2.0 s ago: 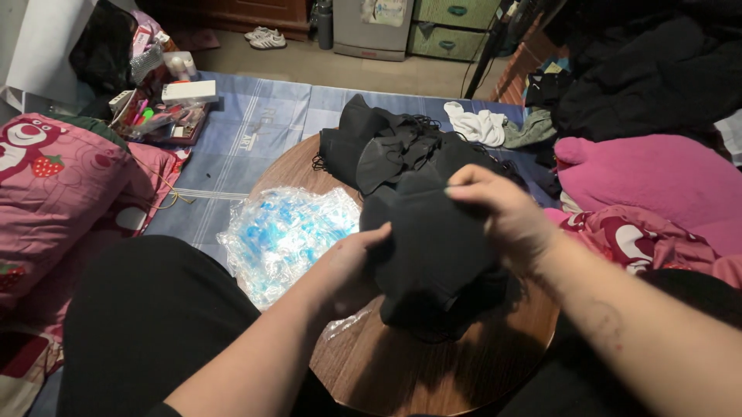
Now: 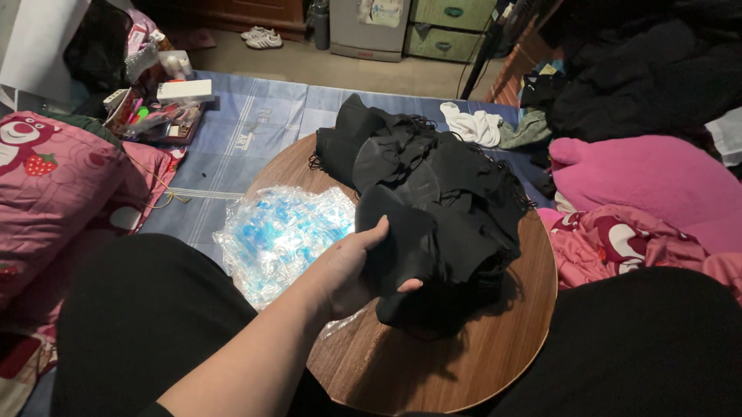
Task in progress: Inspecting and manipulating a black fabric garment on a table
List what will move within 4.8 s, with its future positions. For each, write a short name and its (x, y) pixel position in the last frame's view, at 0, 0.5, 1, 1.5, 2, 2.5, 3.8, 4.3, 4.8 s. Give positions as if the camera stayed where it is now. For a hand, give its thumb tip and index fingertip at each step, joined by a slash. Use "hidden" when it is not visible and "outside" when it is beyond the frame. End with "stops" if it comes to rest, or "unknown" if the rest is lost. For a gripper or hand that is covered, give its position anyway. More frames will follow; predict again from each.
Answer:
stack of black fabric pieces: (394, 240) (394, 241) (391, 240) (384, 239) (380, 240) (382, 245) (400, 246) (391, 228) (363, 227)
black fabric piece: (470, 241) (470, 241) (470, 241) (452, 244) (469, 205) (409, 246) hidden hidden hidden
left hand: (389, 216)/(401, 234) (387, 213)/(398, 234) (384, 210)/(393, 236) (376, 211)/(385, 234) (378, 213)/(381, 235) (344, 187)/(418, 217) (425, 232)/(422, 269) (380, 203)/(391, 233) (350, 201)/(366, 227)

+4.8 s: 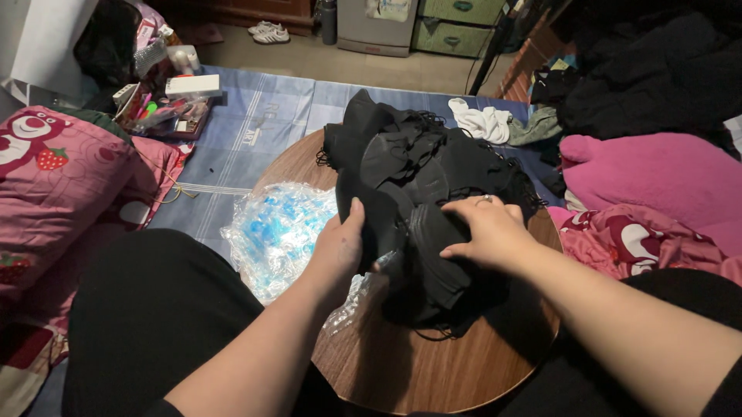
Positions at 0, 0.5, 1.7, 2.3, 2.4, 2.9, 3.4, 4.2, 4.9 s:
stack of black fabric pieces: (370, 220) (375, 223) (397, 244) (407, 243) (407, 243) (411, 245) (405, 237) (363, 225) (368, 227)
black fabric piece: (441, 241) (443, 237) (418, 238) (416, 241) (416, 242) hidden hidden hidden hidden
left hand: (358, 194)/(373, 220) (363, 197)/(377, 225) (366, 186)/(430, 209) (411, 216)/(425, 227) (410, 219)/(423, 229) (411, 213)/(423, 241) (395, 209)/(407, 244) (338, 198)/(351, 223) (342, 199)/(355, 223)
right hand: (446, 255)/(447, 209) (448, 256)/(448, 204) (407, 221)/(419, 214) (414, 228)/(427, 216) (412, 228)/(429, 209) (428, 227)/(419, 199) (436, 231)/(431, 213) (440, 260)/(441, 207) (451, 256)/(468, 202)

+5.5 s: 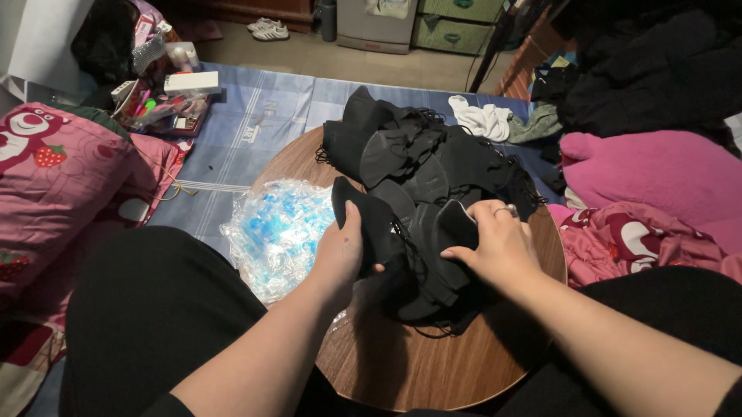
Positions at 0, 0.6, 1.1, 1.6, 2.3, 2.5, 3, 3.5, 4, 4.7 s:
stack of black fabric pieces: (371, 226) (389, 230) (395, 242) (422, 251) (425, 249) (423, 251) (426, 244) (405, 215) (386, 216) (391, 228)
black fabric piece: (458, 232) (448, 205) (429, 242) hidden hidden hidden hidden hidden hidden hidden
left hand: (347, 196)/(360, 221) (390, 203)/(397, 224) (389, 187)/(430, 225) (431, 228)/(434, 252) (434, 282)/(432, 260) (434, 268)/(428, 238) (423, 246)/(428, 241) (382, 188)/(397, 227) (368, 190)/(380, 229) (384, 202)/(393, 235)
right hand: (452, 255)/(469, 217) (460, 175)/(462, 175) (422, 222)/(435, 210) (433, 207)/(426, 200) (408, 223)/(419, 206) (413, 216)/(421, 198) (409, 224)/(415, 198) (464, 204)/(465, 202) (457, 260)/(482, 218) (459, 262)/(472, 216)

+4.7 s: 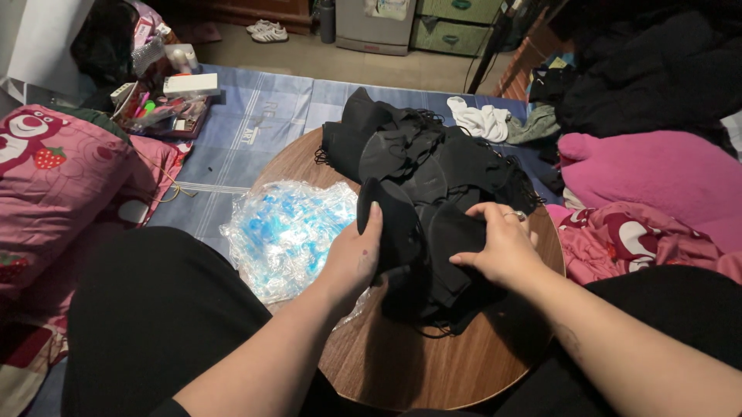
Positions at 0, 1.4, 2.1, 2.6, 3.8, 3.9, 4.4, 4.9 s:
stack of black fabric pieces: (390, 227) (389, 239) (412, 246) (415, 246) (366, 219) stops
black fabric piece: (457, 241) (410, 229) (419, 242) hidden hidden hidden hidden hidden
black fabric piece: hidden hidden hidden hidden (442, 241) (442, 241) (442, 236) (448, 214)
left hand: (382, 202)/(392, 234) (387, 197)/(424, 217) (419, 219)/(430, 235) (420, 228)/(421, 247) (341, 188)/(363, 225) (341, 185)/(362, 222) (342, 184)/(359, 221) (350, 182)/(369, 217)
right hand: (457, 261)/(470, 215) (411, 208)/(416, 204) (418, 222)/(426, 212) (425, 216)/(426, 206) (444, 259)/(448, 199) (444, 260)/(444, 201) (446, 260)/(447, 204) (476, 198)/(475, 186)

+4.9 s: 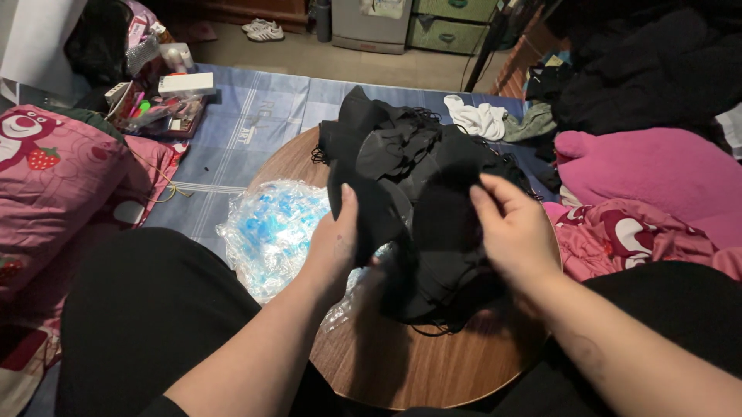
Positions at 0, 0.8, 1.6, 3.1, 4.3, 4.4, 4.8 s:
stack of black fabric pieces: (368, 212) (407, 248) (421, 256) (431, 256) (364, 214) (367, 214) (367, 220)
black fabric piece: (448, 212) (425, 244) hidden hidden hidden hidden hidden
left hand: (349, 180)/(368, 215) (405, 190)/(427, 222) (430, 228)/(430, 252) (425, 266)/(436, 236) (344, 186)/(357, 216) (349, 187)/(361, 214) (346, 185)/(354, 212)
right hand: (475, 196)/(474, 184) (430, 223)/(434, 206) (431, 227)/(435, 211) (435, 213)/(433, 198) (447, 265)/(446, 203) stops

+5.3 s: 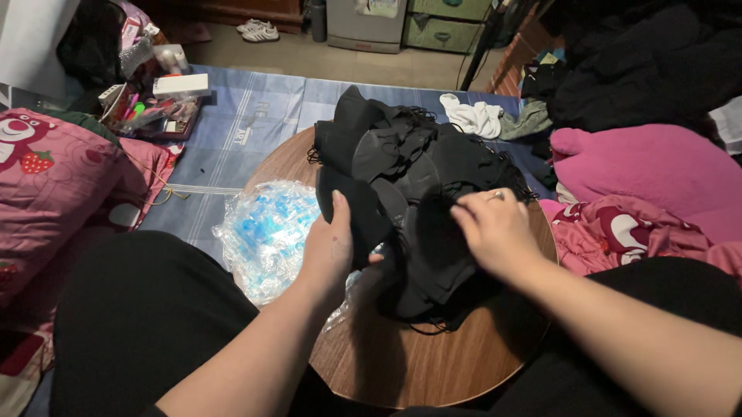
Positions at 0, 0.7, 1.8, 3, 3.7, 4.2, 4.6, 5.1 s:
stack of black fabric pieces: (357, 215) (393, 245) (409, 247) (359, 205) stops
black fabric piece: (443, 229) (416, 236) (418, 245) hidden hidden hidden hidden hidden
left hand: (336, 182)/(350, 209) (375, 190)/(423, 219) (411, 214)/(415, 235) (338, 185)/(357, 210) (339, 186)/(355, 207) (335, 176)/(348, 195) (342, 179)/(357, 198) (340, 183)/(350, 202)
right hand: (454, 214)/(460, 207) (417, 218)/(420, 207) (417, 221)/(422, 214) (435, 227)/(437, 192) (446, 270)/(445, 212) (445, 271)/(444, 206) (444, 272)/(443, 211) (444, 271)/(439, 210)

